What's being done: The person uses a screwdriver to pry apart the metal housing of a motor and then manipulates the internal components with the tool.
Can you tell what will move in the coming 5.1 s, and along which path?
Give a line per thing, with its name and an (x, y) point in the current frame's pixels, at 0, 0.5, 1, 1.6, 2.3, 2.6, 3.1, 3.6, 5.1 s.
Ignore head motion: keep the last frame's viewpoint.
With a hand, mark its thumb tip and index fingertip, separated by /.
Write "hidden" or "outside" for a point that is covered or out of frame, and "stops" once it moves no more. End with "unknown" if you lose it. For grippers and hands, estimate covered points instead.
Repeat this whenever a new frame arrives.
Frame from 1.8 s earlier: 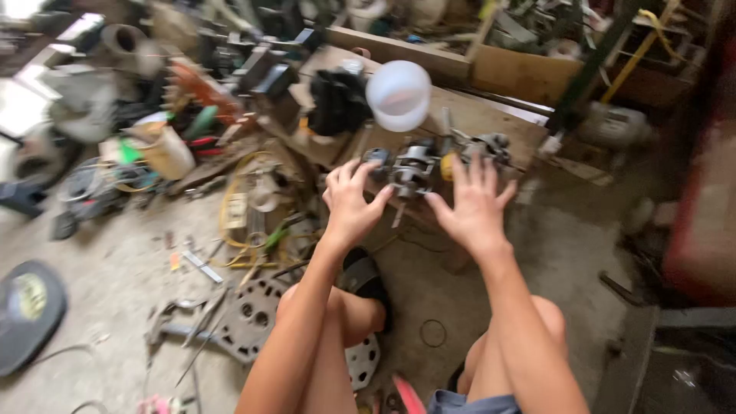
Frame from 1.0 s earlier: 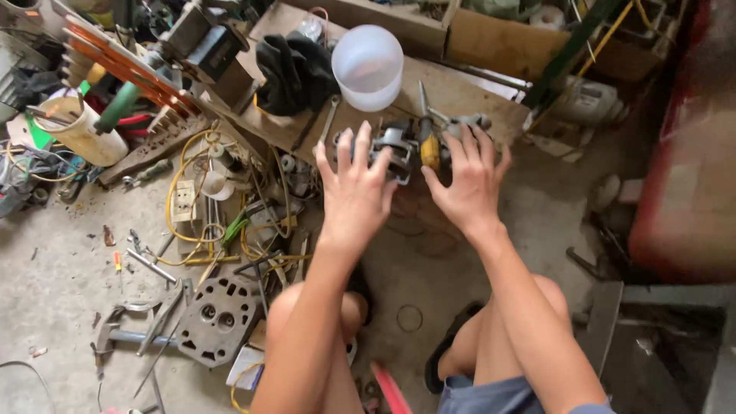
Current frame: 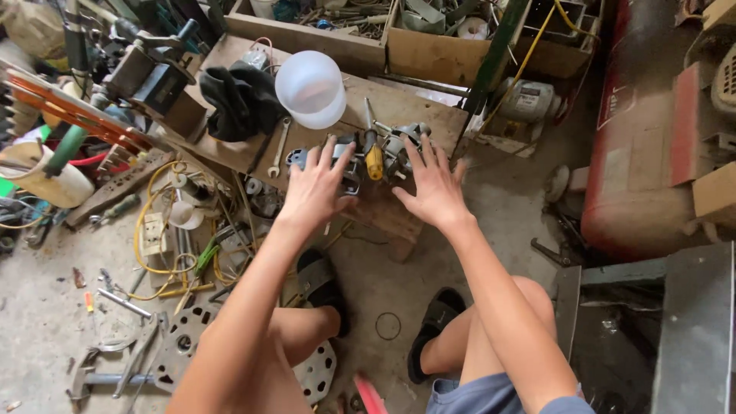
screwdriver with black and yellow handle: (371, 138) (371, 138) (387, 103) (476, 122) (490, 130) (491, 133) (407, 165) (380, 186) (483, 168)
dull grey fan motor with side post: (405, 146) (405, 146) (405, 146) (434, 145) (438, 136) (430, 118) (337, 96) (304, 99) (363, 103)
left hand: (353, 204)/(353, 143) (376, 179)/(391, 140) (381, 138)/(385, 110) (415, 180)/(422, 136) (429, 172)/(418, 113) (433, 146)/(403, 92) (320, 101)/(333, 87) (311, 111)/(292, 88) (363, 138)/(350, 85)
right hand: (396, 193)/(409, 138) (406, 187)/(424, 142) (418, 148)/(421, 143) (454, 141)/(452, 144) (473, 144)/(472, 160) (463, 145)/(462, 161) (398, 174)/(413, 182) (383, 195)/(393, 196) (470, 178)/(484, 178)

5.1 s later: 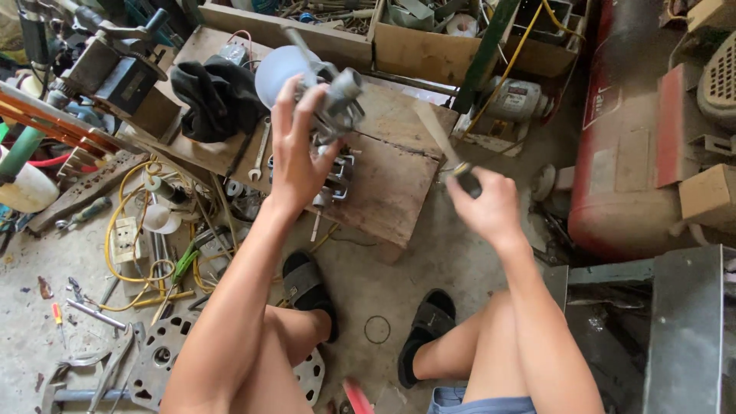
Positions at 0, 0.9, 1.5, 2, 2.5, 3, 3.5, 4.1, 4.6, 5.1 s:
screwdriver with black and yellow handle: (460, 169) (473, 131) (474, 133) (474, 131) (476, 130) (474, 129) (466, 132) (462, 132) (425, 149) (437, 151)
dull grey fan motor with side post: (331, 106) (407, 146) (405, 135) (405, 138) (405, 141) (408, 138) (403, 142) (405, 144) (404, 133) (416, 127)
left hand: (336, 141)/(317, 86) (377, 174)/(405, 149) (338, 130)/(367, 119) (361, 140)/(367, 131) (353, 139)/(361, 130) (359, 140)/(364, 133) (356, 136)/(364, 134) (355, 134)/(365, 139) (377, 134)/(363, 130) (394, 161)/(407, 132)
right hand: (449, 178)/(462, 177) (432, 149)/(438, 156) (443, 142)/(444, 157) (440, 143)/(442, 155) (442, 141)/(443, 156) (441, 141)/(442, 154) (435, 143)/(437, 158) (432, 141)/(433, 157) (408, 151)/(412, 162) (417, 154)/(416, 160)

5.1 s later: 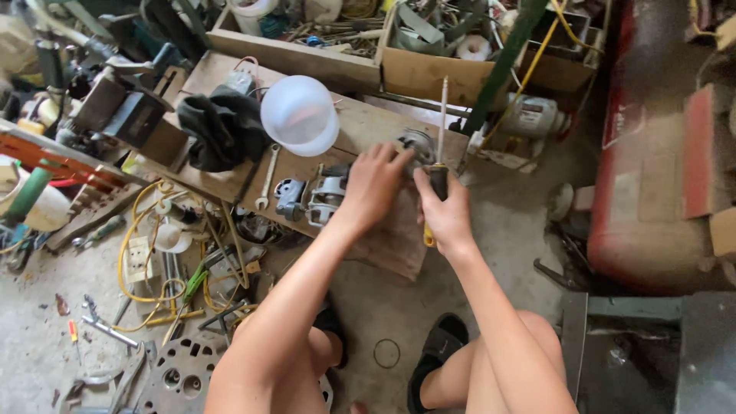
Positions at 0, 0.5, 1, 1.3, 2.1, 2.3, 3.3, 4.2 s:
screwdriver with black and yellow handle: (438, 169) (429, 168) (400, 206) (402, 212) (414, 200) (417, 198) (388, 228) (366, 236)
dull grey fan motor with side post: (414, 149) (382, 165) stops
silver fan motor with dark bracket: (328, 195) (328, 195) (299, 210) (281, 206) (321, 188) (328, 191) (298, 186) (301, 194)
left hand: (396, 177)/(409, 149) (363, 183)/(360, 154) (333, 192)/(326, 163) (327, 212)/(328, 142) (347, 200)/(315, 159) (345, 208)/(315, 169) (284, 182)/(288, 153) (287, 188)/(274, 162)
right hand: (418, 173)/(417, 178) (419, 169)/(418, 182) (394, 219)/(406, 209) (399, 224)/(408, 216) (411, 213)/(420, 200) (414, 210)/(424, 199) (383, 241)/(399, 241) (359, 248)/(376, 246)

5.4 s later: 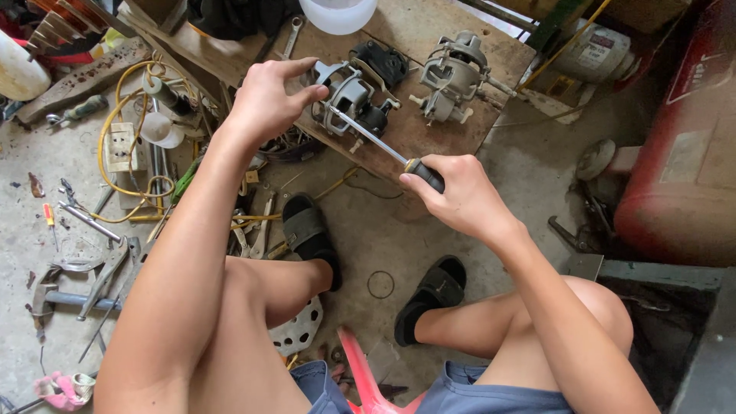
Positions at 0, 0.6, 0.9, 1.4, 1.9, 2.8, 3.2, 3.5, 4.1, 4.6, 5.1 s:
screwdriver with black and yellow handle: (413, 166) (417, 167) (415, 168) (414, 165) (408, 163) (410, 163) (409, 160) (401, 171) (392, 177) (395, 170) (397, 157)
left hand: (328, 93)/(313, 59) (443, 179)/(462, 107) (325, 78)/(322, 52) (317, 90)/(320, 53) (319, 89)/(322, 50) (319, 89)/(322, 50) (319, 89)/(323, 52) (318, 90)/(328, 53) (321, 90)/(321, 57) (330, 107)/(347, 88) (356, 134)/(359, 132)
right hand: (403, 179)/(420, 181) (422, 186)/(411, 180) (406, 181)/(420, 182) (405, 177)/(416, 177) (400, 174)/(414, 178) (402, 174)/(412, 176) (401, 173)/(416, 175) (394, 172)/(410, 196) (395, 161)/(395, 199) (399, 152)/(395, 192) (414, 201)/(434, 167)

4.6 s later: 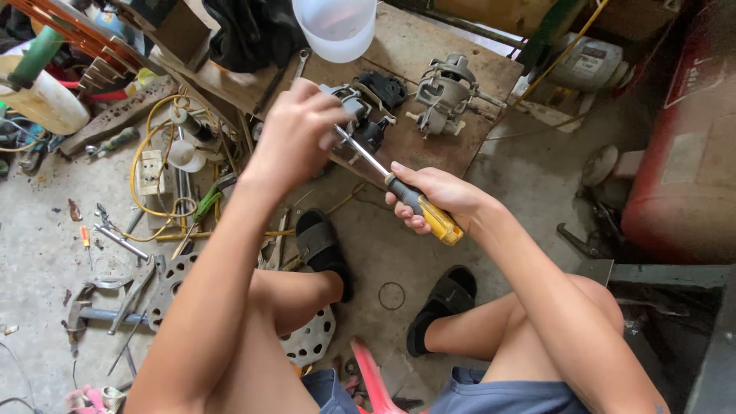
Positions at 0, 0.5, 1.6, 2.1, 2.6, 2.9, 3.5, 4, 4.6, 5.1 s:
screwdriver with black and yellow handle: (392, 181) (393, 168) (391, 170) (388, 164) (395, 164) (391, 171) (397, 163) (397, 160) (410, 148) (402, 167)
silver fan motor with dark bracket: (355, 115) (355, 115) (325, 112) (325, 111) (328, 110) (329, 115) (329, 103) (338, 105) (341, 95) (342, 112)
left hand: (330, 125)/(345, 108) (356, 149)/(359, 147) (330, 145)/(305, 98) (330, 144)/(306, 98) (334, 143)/(307, 95) (332, 147)/(308, 98) (350, 121)/(309, 106) (340, 126)/(314, 92) (342, 109)/(310, 74) (338, 133)/(317, 91)
right hand: (395, 163)/(393, 200) (410, 208)/(428, 176) (414, 184)/(425, 206) (399, 186)/(417, 171) (410, 176)/(413, 186) (409, 178)/(412, 205) (404, 191)/(418, 175) (408, 180)/(413, 182) (436, 145)/(441, 183) (414, 170)/(421, 193)

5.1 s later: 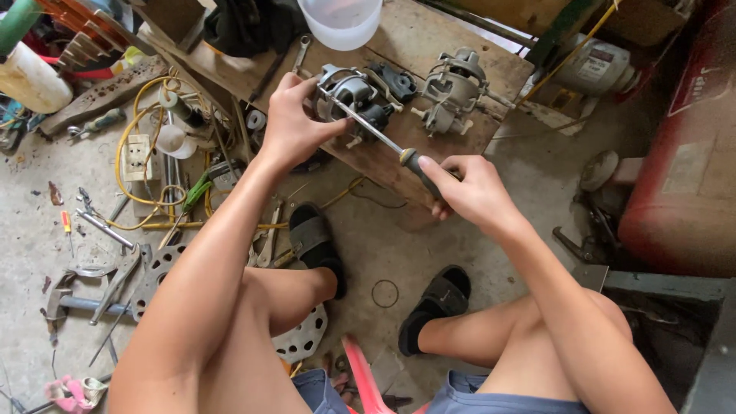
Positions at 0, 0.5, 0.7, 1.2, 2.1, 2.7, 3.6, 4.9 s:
screwdriver with black and yellow handle: (408, 158) (401, 155) (397, 157) (399, 150) (399, 158) (407, 152) (403, 144) (403, 150)
right hand: (421, 161)/(426, 185) (419, 171)/(413, 173) (412, 178)/(420, 159) (410, 177)/(428, 149) (413, 174)/(415, 187) (432, 159)/(427, 174) (421, 173)/(439, 152) (442, 150)/(433, 169)

